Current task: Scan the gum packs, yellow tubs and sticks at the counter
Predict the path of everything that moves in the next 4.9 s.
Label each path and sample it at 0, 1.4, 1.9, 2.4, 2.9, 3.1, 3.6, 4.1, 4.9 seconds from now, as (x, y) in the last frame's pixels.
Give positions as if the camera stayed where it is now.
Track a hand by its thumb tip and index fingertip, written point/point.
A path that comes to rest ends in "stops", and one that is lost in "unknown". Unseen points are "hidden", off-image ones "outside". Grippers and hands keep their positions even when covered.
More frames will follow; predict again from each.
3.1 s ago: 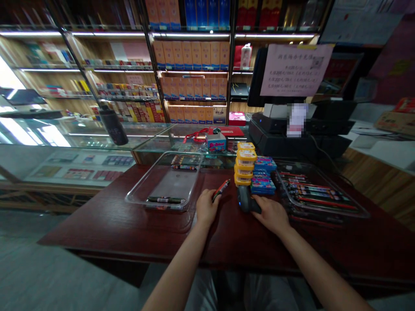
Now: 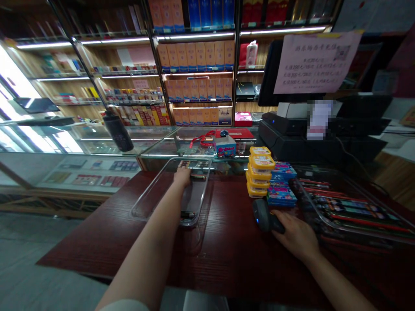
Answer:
dark handheld barcode scanner: (265, 216) (273, 222) (272, 221) (267, 214) (273, 218) (274, 219) (258, 201) (275, 221) (268, 218)
dark stick pack with label: (194, 176) (235, 202) (237, 204) (235, 199) (293, 180) (324, 176) (328, 180) (329, 182) hidden
left hand: (189, 179)/(192, 174) (232, 212)/(231, 207) (232, 212)/(231, 207) (230, 210)/(231, 203) (281, 195)/(286, 179) (309, 184)/(314, 175) (314, 186)/(325, 186) (317, 183)/(325, 183) (172, 210)/(177, 205)
right hand: (276, 227)/(271, 214) (275, 240)/(271, 225) (273, 241)/(270, 228) (275, 229)/(272, 214) (273, 225)/(272, 210) (274, 225)/(272, 211) (276, 220)/(273, 213) (275, 224)/(273, 211) (276, 227)/(275, 214)

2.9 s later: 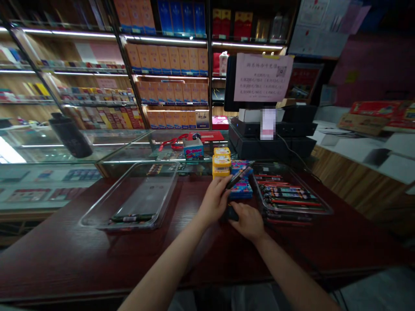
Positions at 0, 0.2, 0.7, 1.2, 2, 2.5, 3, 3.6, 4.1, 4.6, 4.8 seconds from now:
dark handheld barcode scanner: (231, 213) (232, 213) (221, 199) (233, 215) (227, 213) (227, 213) (227, 212) (221, 217) (219, 217) (223, 213) (225, 212)
dark stick pack with label: (238, 177) (265, 172) (276, 175) (272, 176) hidden hidden hidden hidden hidden hidden hidden
dark green stick pack: (132, 219) (132, 219) (132, 219) (132, 219) (132, 219) (139, 208) (186, 200) (191, 207) (191, 208) (187, 205) (194, 197)
left hand: (229, 191)/(234, 177) (255, 180)/(259, 172) (266, 181)/(274, 181) (264, 179)/(270, 178) (131, 217)/(138, 212) (131, 210)/(134, 206) (184, 204)/(187, 202) (192, 217)/(193, 206) (192, 218)/(194, 207) (190, 213)/(190, 207) (193, 209)/(193, 205)
right hand: (230, 219)/(230, 206) (232, 218)/(231, 207) (234, 214)/(234, 209) (232, 218)/(232, 207) (234, 220)/(234, 209) (233, 220)/(233, 209) (234, 221)/(233, 209) (220, 233)/(222, 225) (218, 236)/(222, 229) (231, 222)/(229, 209) (233, 221)/(230, 209)

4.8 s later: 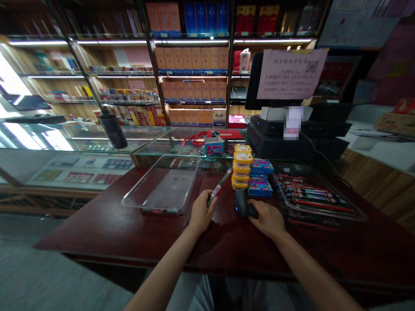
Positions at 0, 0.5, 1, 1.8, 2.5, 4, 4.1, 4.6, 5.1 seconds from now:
dark handheld barcode scanner: (243, 205) (251, 210) (239, 194) (244, 206) (245, 207) (250, 214) (251, 214) (250, 211) (245, 204)
dark green stick pack: (220, 186) (295, 172) (300, 178) hidden hidden hidden hidden hidden hidden
dark stick pack with pink label: (161, 211) (161, 211) (161, 211) (161, 211) (160, 208) (222, 201) (222, 200) (222, 199) (231, 195)
left hand: (216, 198)/(215, 194) (282, 176)/(282, 174) (291, 182)/(298, 181) (215, 183)/(218, 182) (154, 209)/(161, 207) (220, 210)/(221, 203) (220, 209)/(220, 203) (219, 207)/(219, 202) (227, 202)/(229, 196)
right hand: (251, 214)/(249, 202) (251, 212)/(250, 205) (251, 212)/(250, 203) (252, 214)/(250, 204) (252, 215)/(250, 205) (248, 235)/(250, 223) (248, 232)/(251, 223) (251, 227)/(252, 215) (251, 214)/(250, 199)

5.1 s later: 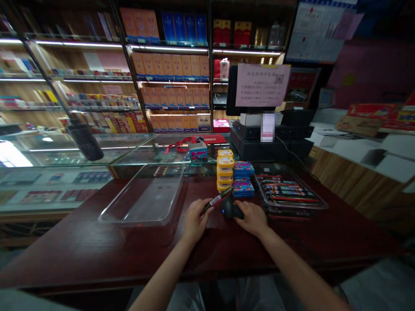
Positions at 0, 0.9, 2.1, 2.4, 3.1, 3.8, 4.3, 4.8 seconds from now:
dark handheld barcode scanner: (230, 207) (226, 199) (236, 212) (230, 208) stops
dark stick pack with pink label: (216, 200) (279, 176) (270, 176) hidden hidden hidden hidden hidden
small yellow tub: (226, 161) (226, 161) (226, 161) (226, 161) (226, 161) (226, 161) (225, 162) (214, 165)
left hand: (212, 208)/(214, 201) (272, 180)/(279, 177) (255, 176)/(260, 173) (218, 177)/(224, 173) (176, 192)/(179, 185) (178, 188)/(178, 180) (225, 166)/(224, 158) (216, 171)/(207, 160)

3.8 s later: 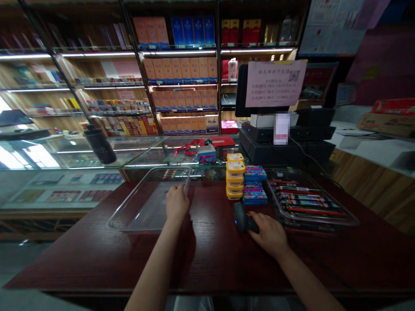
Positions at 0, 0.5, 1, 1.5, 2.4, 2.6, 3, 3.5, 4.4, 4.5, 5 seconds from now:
small yellow tub: (235, 167) (235, 166) (224, 170) (211, 194) (211, 196) (210, 196) (200, 189) (199, 184) (188, 179) stops
left hand: (186, 193)/(187, 185) (236, 172)/(235, 163) (226, 177)/(217, 165) (211, 195)/(210, 191) (212, 197)/(209, 192) (212, 197)/(208, 192) (208, 193)/(195, 187) (205, 190)/(209, 183) (192, 185)/(195, 180) (191, 183)/(194, 178) (217, 180)/(216, 169)
right hand: (252, 228)/(249, 214) (251, 227)/(249, 214) (251, 228)/(250, 214) (243, 227)/(243, 216) (235, 233)/(236, 220) (241, 225)/(242, 214) (248, 226)/(245, 213) stops

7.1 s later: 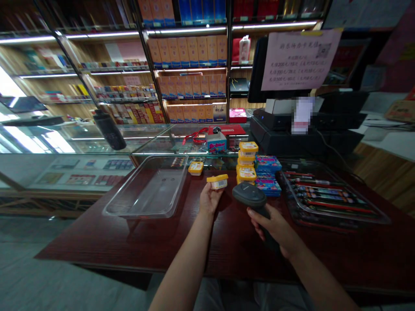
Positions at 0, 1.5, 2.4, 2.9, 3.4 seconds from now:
dark handheld barcode scanner: (253, 200) (245, 210) stops
small yellow tub: (218, 181) (197, 162) stops
left hand: (210, 182)/(212, 177) (201, 167)/(195, 161) (201, 170)/(192, 161) (203, 171)/(193, 163) (233, 180)/(230, 167)
right hand: (247, 210)/(249, 211) (254, 216)/(249, 205) stops

